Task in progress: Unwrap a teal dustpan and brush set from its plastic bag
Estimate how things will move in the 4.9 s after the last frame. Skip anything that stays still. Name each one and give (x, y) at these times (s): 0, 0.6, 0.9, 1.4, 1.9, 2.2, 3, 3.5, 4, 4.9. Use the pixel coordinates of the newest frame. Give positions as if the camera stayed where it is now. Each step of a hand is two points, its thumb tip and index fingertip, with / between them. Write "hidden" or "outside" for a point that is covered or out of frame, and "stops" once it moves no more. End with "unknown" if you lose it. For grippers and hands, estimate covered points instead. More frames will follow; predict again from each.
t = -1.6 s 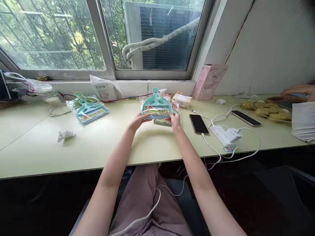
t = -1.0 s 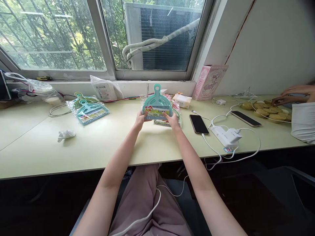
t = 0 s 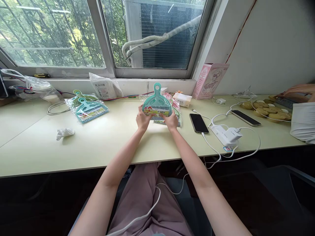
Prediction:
packaged teal dustpan and brush set: (157, 105) (157, 108) (159, 111) (165, 113) (168, 118) (170, 117) stops
teal dustpan: (90, 109) (90, 109) (90, 109) (90, 109) (90, 109) (90, 109) (111, 105) (124, 103) (142, 105) (139, 104)
small teal brush: (90, 108) (90, 108) (90, 108) (90, 108) (90, 108) (90, 108) (110, 104) (123, 102) (141, 103) (138, 102)
clear plastic bag: (91, 109) (91, 109) (91, 109) (91, 109) (91, 109) (91, 109) (111, 105) (124, 103) (142, 104) (139, 102)
yellow printed label card: (92, 113) (92, 113) (92, 113) (92, 113) (92, 113) (92, 113) (113, 110) (126, 108) (144, 111) (141, 109)
left hand: (154, 113)/(143, 105) (150, 110)/(149, 111) (153, 115)/(152, 115) (158, 119)/(156, 120) (145, 113)/(146, 111) (117, 115)/(113, 109) unknown
right hand: (160, 113)/(169, 111) (169, 110)/(168, 111) (171, 112)/(171, 114) (177, 113)/(178, 109) (155, 120)/(155, 112) (156, 118)/(157, 110) (158, 114)/(155, 108) (153, 115)/(148, 109) (146, 120)/(141, 119) (149, 111)/(151, 109)

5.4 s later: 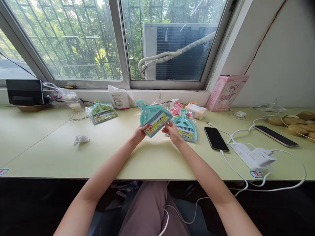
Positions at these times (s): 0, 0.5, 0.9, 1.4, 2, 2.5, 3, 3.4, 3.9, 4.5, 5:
teal dustpan: (154, 118) (155, 119) (155, 119) (157, 121) (152, 125) (148, 134) (150, 133) (169, 120) (158, 122) (133, 118) (150, 124)
small teal brush: (153, 117) (154, 117) (154, 118) (156, 120) (151, 124) (148, 133) (150, 133) (168, 119) (157, 121) (133, 117) (150, 123)
clear plastic bag: (154, 117) (156, 117) (155, 118) (157, 120) (150, 124) (145, 133) (142, 132) (118, 119) (102, 128) stops
yellow printed label card: (157, 123) (158, 124) (158, 124) (159, 126) (155, 130) (155, 135) (156, 133) (175, 118) (164, 121) (154, 140) (161, 151)
left hand: (149, 125)/(150, 122) (149, 125)/(150, 123) (148, 125)/(150, 124) (148, 122)/(152, 124) (136, 118)/(140, 119) (143, 120)/(143, 121) (141, 119)/(142, 124) (106, 119)/(110, 119) (142, 116)/(145, 118) (123, 115)/(126, 118) (142, 119)/(144, 122)
right hand: (163, 123)/(164, 122) (163, 125)/(163, 121) (161, 126)/(163, 121) (162, 125)/(166, 123) (157, 128)/(161, 125) (158, 132)/(158, 128) (158, 130)/(159, 127) (175, 120)/(177, 118) (166, 123)/(169, 124) (153, 133)/(153, 133) (163, 124)/(158, 122)

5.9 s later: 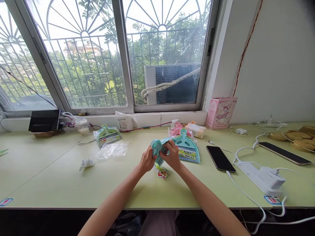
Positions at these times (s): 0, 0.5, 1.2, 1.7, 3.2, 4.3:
teal dustpan: (158, 149) (151, 154) (144, 158) (145, 158) (160, 154) (164, 149)
small teal brush: (159, 151) (168, 149) (176, 154) (175, 153) (160, 152) (164, 146)
right hand: (162, 149)/(164, 151) (170, 143)/(172, 144) (175, 146)/(177, 147) (179, 146)/(177, 143) (165, 144)/(166, 144) (167, 141)/(168, 139)

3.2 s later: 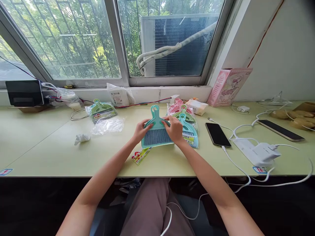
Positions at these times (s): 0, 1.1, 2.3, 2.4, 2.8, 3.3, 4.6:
teal dustpan: (157, 130) (161, 125) (148, 116) (149, 116) (155, 118) (156, 119) (152, 116)
small teal brush: (157, 128) (161, 123) (147, 114) (149, 114) (154, 116) (156, 116) (152, 114)
yellow printed label card: (141, 155) (141, 155) (146, 132) (149, 125) (153, 125) (154, 125) (150, 122)
left hand: (155, 124)/(155, 121) (153, 124)/(153, 122) (142, 119)/(141, 117) (144, 119)/(144, 118) (148, 121)/(149, 120) (152, 125)/(150, 120) (149, 123)/(146, 119)
right hand: (162, 120)/(163, 120) (165, 117)/(165, 115) (153, 130)/(153, 130) (157, 124)/(157, 124) (161, 124)/(160, 124) (161, 125)/(160, 124) (163, 120)/(170, 113)

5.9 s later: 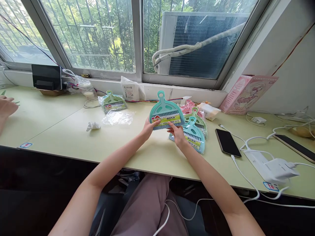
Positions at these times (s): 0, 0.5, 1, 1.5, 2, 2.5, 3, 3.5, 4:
teal dustpan: (165, 113) (166, 114) (173, 113) (173, 114) (172, 115) (170, 117) (163, 121) (161, 127) (162, 122)
small teal brush: (165, 111) (165, 112) (173, 111) (173, 112) (171, 113) (169, 114) (162, 119) (160, 126) (161, 120)
clear plastic bag: (118, 118) (118, 118) (118, 118) (140, 118) (136, 117) (137, 116) (139, 113) (141, 107) (150, 100)
yellow printed label card: (166, 119) (166, 119) (174, 117) (174, 118) (173, 119) (171, 120) (166, 124) (163, 130) (165, 125)
left hand: (162, 120)/(158, 115) (162, 121)/(158, 116) (143, 115)/(139, 108) (141, 121)/(145, 120) (142, 122)/(141, 122) (140, 122)/(141, 123) (140, 117)/(141, 120) (142, 114)/(142, 114) (148, 114)/(151, 113)
right hand: (168, 122)/(169, 122) (166, 122)/(169, 121) (174, 121)/(176, 121) (174, 121)/(176, 121) (173, 122)/(175, 122) (171, 123)/(174, 122) (167, 126)/(168, 125) (164, 130)/(166, 129) (166, 126)/(167, 125)

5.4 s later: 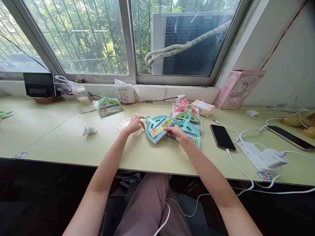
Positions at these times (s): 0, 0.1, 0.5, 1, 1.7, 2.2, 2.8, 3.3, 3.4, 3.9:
teal dustpan: (158, 128) (159, 127) (159, 127) (157, 129) (156, 126) (160, 117) (165, 114) (162, 115) stops
small teal brush: (157, 127) (158, 126) (158, 126) (156, 128) (155, 125) (159, 115) (164, 112) stops
clear plastic bag: (131, 123) (131, 122) (131, 122) (130, 120) (144, 111) (155, 105) (161, 107) (161, 108) (161, 108) (163, 110)
yellow printed label card: (161, 128) (162, 128) (162, 128) (160, 129) (159, 128) (163, 121) (167, 118) (164, 120) (164, 120) (166, 121)
left hand: (140, 125)/(145, 129) (140, 128)/(145, 129) (146, 133)/(146, 124) (138, 125)/(144, 123) (146, 121)/(155, 115) (133, 107)/(130, 104) (154, 120)/(156, 118) (158, 123)/(156, 118) (159, 123)/(156, 119) (160, 125)/(157, 120)
right hand: (164, 129)/(168, 126) (164, 129)/(169, 126) (164, 129)/(168, 126) (162, 130)/(166, 127) (160, 128)/(161, 127) (164, 123)/(166, 122) (168, 121)/(170, 120) (165, 122)/(168, 121) (166, 122)/(168, 121) (174, 115)/(170, 119)

